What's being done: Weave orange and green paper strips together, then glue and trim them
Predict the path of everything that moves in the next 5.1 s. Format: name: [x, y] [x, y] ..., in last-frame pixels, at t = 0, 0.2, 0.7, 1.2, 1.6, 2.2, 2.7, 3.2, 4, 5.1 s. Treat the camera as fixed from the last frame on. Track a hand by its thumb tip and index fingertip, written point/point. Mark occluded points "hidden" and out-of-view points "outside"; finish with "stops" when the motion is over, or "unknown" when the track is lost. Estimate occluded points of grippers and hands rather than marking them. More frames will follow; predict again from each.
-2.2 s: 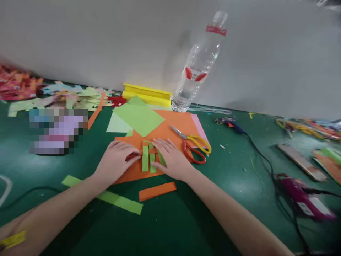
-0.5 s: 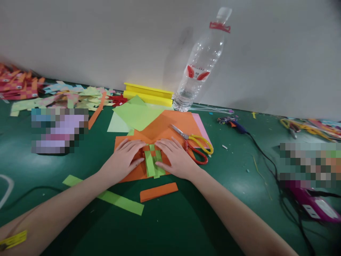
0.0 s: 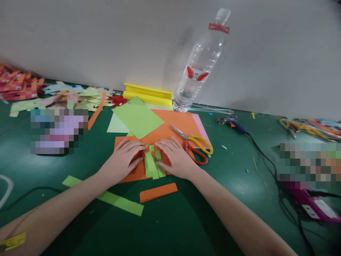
left hand: [142, 157]/[147, 150] [143, 159]/[147, 148] [144, 159]/[148, 148] [144, 159]/[148, 150] [145, 161]/[150, 153] [147, 171]/[153, 166] [145, 167]/[152, 161] [145, 165]/[149, 165] [143, 165]/[148, 163] [152, 207]/[165, 191]
right hand: [156, 163]/[155, 145] [157, 164]/[153, 148] [156, 164]/[150, 156] [156, 166]/[150, 159] [159, 158]/[153, 152] [156, 165]/[150, 150] [159, 157]/[154, 145] [159, 157]/[155, 149] [165, 156]/[157, 150] [167, 152]/[159, 149]

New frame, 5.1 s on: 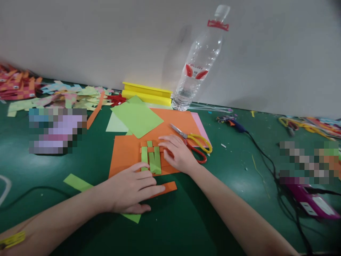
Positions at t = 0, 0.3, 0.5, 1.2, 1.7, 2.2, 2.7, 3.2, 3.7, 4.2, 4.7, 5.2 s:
folded orange paper strip: [161, 190] [161, 189] [161, 190] [142, 166] [110, 148] [116, 139] [112, 142] [123, 145] [122, 153] [121, 161] [122, 157] [125, 157]
left hand: [151, 206]/[164, 190] [151, 196]/[158, 189] [151, 194]/[158, 189] [137, 158]/[143, 159] [124, 142]/[125, 141] [115, 131]/[119, 124] [117, 134]/[116, 123] [127, 144]/[131, 144] [126, 151]/[124, 158] [128, 160]/[127, 169] [124, 153]/[124, 164] [125, 155]/[127, 164]
right hand: [166, 151]/[158, 147] [167, 150]/[159, 147] [166, 150]/[159, 147] [167, 150]/[159, 147] [167, 150]/[159, 148] [165, 150]/[158, 147] [165, 150]/[158, 147] [165, 150]/[158, 144] [162, 146]/[154, 142] [155, 147]/[148, 141] [155, 146]/[150, 145] [156, 145]/[152, 143]

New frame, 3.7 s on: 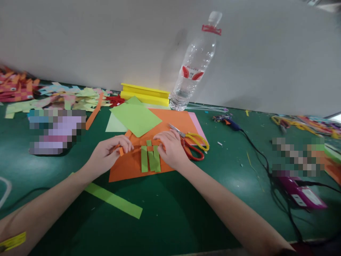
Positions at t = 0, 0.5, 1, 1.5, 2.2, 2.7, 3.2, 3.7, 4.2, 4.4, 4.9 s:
folded orange paper strip: [123, 151] [122, 158] [123, 155] [125, 155] [120, 146] [134, 161] [132, 162] [142, 165] [136, 162] [133, 158] [132, 153]
left hand: [127, 149]/[125, 156] [129, 157]/[128, 166] [125, 152]/[125, 162] [125, 154]/[128, 161] [117, 147]/[123, 148] [135, 156]/[137, 166] [139, 160]/[134, 168] [136, 163]/[143, 165] [133, 163]/[139, 166] [131, 161]/[137, 162] [131, 155]/[135, 159]
right hand: [161, 145]/[153, 141] [154, 145]/[147, 140] [154, 145]/[149, 144] [155, 143]/[151, 142] [155, 143]/[151, 139] [153, 143]/[149, 140] [152, 145]/[145, 140] [148, 149]/[143, 139] [140, 170]/[137, 144] [142, 172]/[137, 146] [148, 171]/[138, 147]

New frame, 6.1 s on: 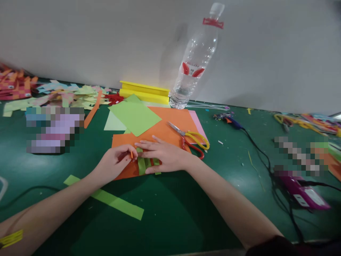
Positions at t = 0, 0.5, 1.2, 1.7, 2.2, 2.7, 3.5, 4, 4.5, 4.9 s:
folded orange paper strip: [132, 154] [131, 152] [134, 147] [145, 148] [149, 154] [147, 155] [148, 151] [145, 152] [144, 158] [145, 160]
left hand: [129, 156]/[135, 159] [129, 154]/[134, 158] [127, 151]/[133, 150] [135, 153]/[137, 149] [140, 160]/[141, 154] [139, 160]/[142, 153] [139, 159]/[141, 154] [141, 160]/[138, 159] [142, 163]/[140, 163] [141, 163]/[142, 163]
right hand: [146, 175]/[134, 157] [147, 173]/[136, 153] [152, 147]/[146, 144] [150, 160]/[148, 156] [150, 158]/[151, 157] [143, 172]/[144, 154] [144, 157]/[143, 154] [144, 154]/[146, 156] [148, 149]/[145, 155] [149, 159]/[145, 155]

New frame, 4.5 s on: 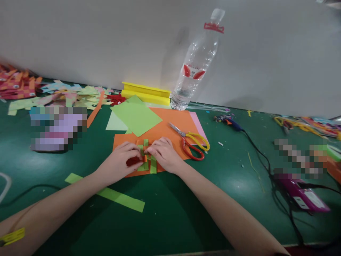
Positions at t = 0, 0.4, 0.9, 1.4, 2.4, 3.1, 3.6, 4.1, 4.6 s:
left hand: [143, 162]/[141, 163] [142, 162]/[143, 163] [141, 162]/[143, 162] [142, 162]/[144, 163] [142, 165]/[142, 143] [142, 166]/[142, 144] unknown
right hand: [149, 149]/[146, 155] [150, 159]/[146, 155] [151, 156]/[148, 154] [153, 148]/[150, 148] [155, 164]/[151, 144] [159, 160]/[159, 155] [159, 158]/[160, 157] [161, 152]/[165, 155] [160, 150]/[164, 151]

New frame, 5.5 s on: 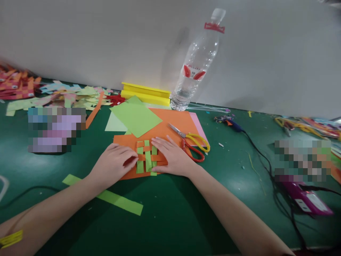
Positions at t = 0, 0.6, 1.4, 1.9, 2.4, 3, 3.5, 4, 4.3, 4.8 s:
orange and green paper weave: [148, 156] [148, 156] [149, 156] [151, 158] [151, 159] [151, 159] [148, 147] [148, 150] stops
folded orange paper strip: [146, 157] [147, 157] [148, 157] [147, 161] [145, 161] [146, 156] [147, 148] stops
left hand: [136, 158]/[136, 159] [136, 156]/[137, 151] [142, 162]/[141, 142] [137, 156]/[145, 147] [136, 157]/[150, 157] [139, 153]/[143, 155] [140, 153]/[137, 154] [141, 156]/[141, 148] [139, 154]/[138, 137] [140, 158]/[143, 154]
right hand: [152, 173]/[150, 142] [152, 173]/[150, 142] [154, 161]/[152, 142] [155, 160]/[152, 143] [155, 160]/[151, 144] [158, 154]/[151, 144] [156, 154]/[157, 142] [156, 153]/[158, 139] [156, 153]/[158, 139] [157, 154]/[164, 154]

